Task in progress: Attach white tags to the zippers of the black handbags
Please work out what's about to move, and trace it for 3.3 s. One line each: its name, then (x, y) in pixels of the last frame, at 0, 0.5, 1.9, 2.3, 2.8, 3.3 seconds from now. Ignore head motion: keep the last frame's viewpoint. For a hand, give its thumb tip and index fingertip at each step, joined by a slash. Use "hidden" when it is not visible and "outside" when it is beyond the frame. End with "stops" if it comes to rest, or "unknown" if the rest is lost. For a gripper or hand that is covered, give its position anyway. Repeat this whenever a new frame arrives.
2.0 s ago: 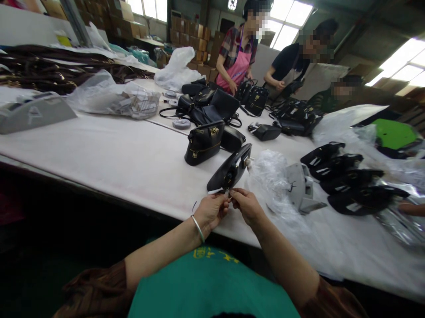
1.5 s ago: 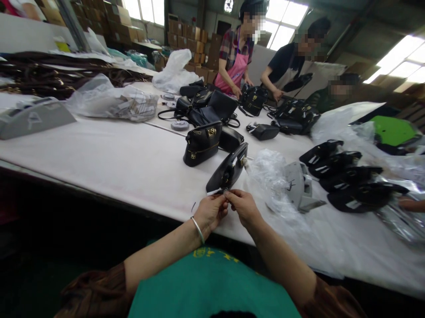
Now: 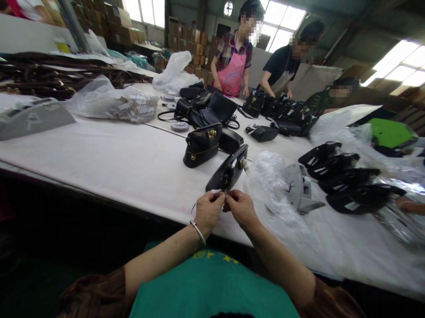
black handbag with white-wrapped hardware: (228, 171) (228, 172) (228, 173) (228, 173) (228, 173) (219, 175)
left hand: (226, 195)/(225, 196) (226, 200)/(227, 196) (226, 198)/(226, 198) (226, 197)/(224, 199) (226, 197)/(226, 200) (221, 202)/(217, 206)

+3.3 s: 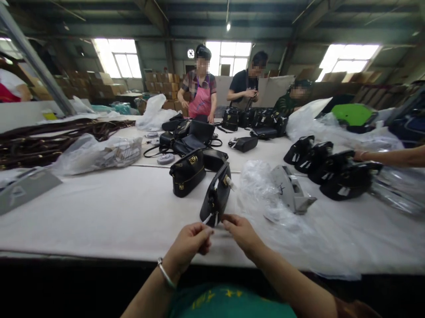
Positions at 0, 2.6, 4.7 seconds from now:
black handbag with white-wrapped hardware: (216, 194) (284, 143) (284, 143)
black handbag with white-wrapped hardware: (244, 144) (245, 143) (271, 138)
left hand: (213, 228)/(212, 234) (246, 135)/(240, 134) (266, 138)/(266, 133)

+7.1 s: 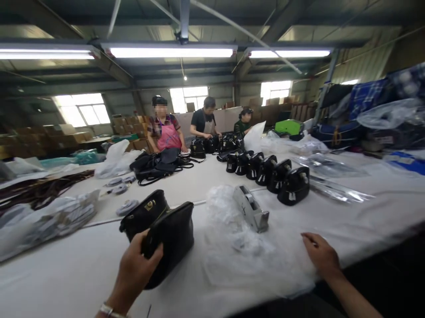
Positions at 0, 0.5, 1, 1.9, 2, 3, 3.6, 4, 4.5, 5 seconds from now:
black handbag with gold clasp: (169, 242) (161, 275) (152, 279) (154, 281) (154, 280) (162, 273) (168, 267) stops
small white tag: hidden hidden hidden hidden hidden hidden hidden hidden (198, 278) (183, 285)
left hand: (161, 242)/(155, 234) (145, 285)/(149, 265) (127, 287)/(129, 267) (120, 286)/(124, 272) (119, 286)/(124, 272) (153, 296)/(142, 266) (143, 277)/(137, 262) unknown
right hand: (307, 239)/(304, 236) (219, 248)/(218, 231) (189, 248)/(187, 228) (189, 255)/(189, 241) (190, 254)/(190, 242) outside/(167, 297) (233, 223)/(232, 221) (242, 224)/(240, 226) (203, 284)/(203, 290) (185, 281)/(187, 287)

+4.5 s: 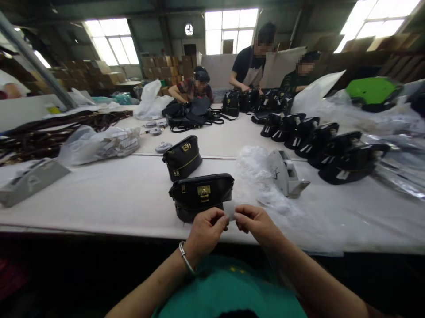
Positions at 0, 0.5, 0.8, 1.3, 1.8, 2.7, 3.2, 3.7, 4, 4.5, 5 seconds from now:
small white tag: (229, 210) (215, 211) (215, 210) (210, 208) (207, 209) (210, 209) (207, 207) (203, 210) (203, 213) stops
left hand: (231, 217)/(231, 222) (203, 202)/(202, 200) (207, 197)/(209, 204) (205, 198)/(207, 203) (204, 206)/(205, 206) (201, 202)/(204, 198) (207, 208)/(206, 204) (202, 208)/(205, 209) (202, 211)/(205, 212) (204, 210)/(206, 213) (206, 211)/(207, 215)
right hand: (234, 215)/(232, 219) (217, 208)/(217, 213) (216, 210)/(216, 214) (210, 205)/(212, 209) (208, 204)/(208, 210) (213, 200)/(214, 206) (208, 201)/(209, 205) (206, 196)/(211, 209) (204, 195)/(205, 199) stops

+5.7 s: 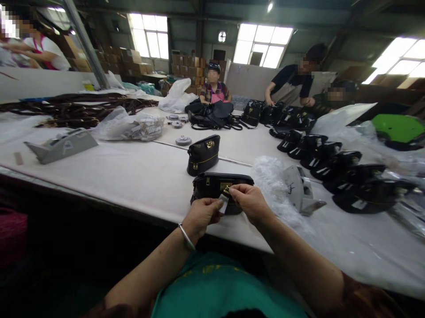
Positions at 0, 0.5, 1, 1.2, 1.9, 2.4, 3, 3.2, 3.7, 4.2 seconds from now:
small white tag: (223, 204) (223, 205) (224, 201) (224, 201) (225, 199) (227, 198) (223, 196) (224, 197) (226, 194) (226, 190)
left hand: (226, 200)/(223, 204) (227, 196)/(227, 201) (228, 191)/(229, 196) (229, 191)/(230, 198) (229, 197)/(230, 194) (227, 190)/(230, 196) (227, 196)/(222, 200) (228, 194)/(226, 198) (232, 190)/(230, 194) (233, 191)/(230, 197)

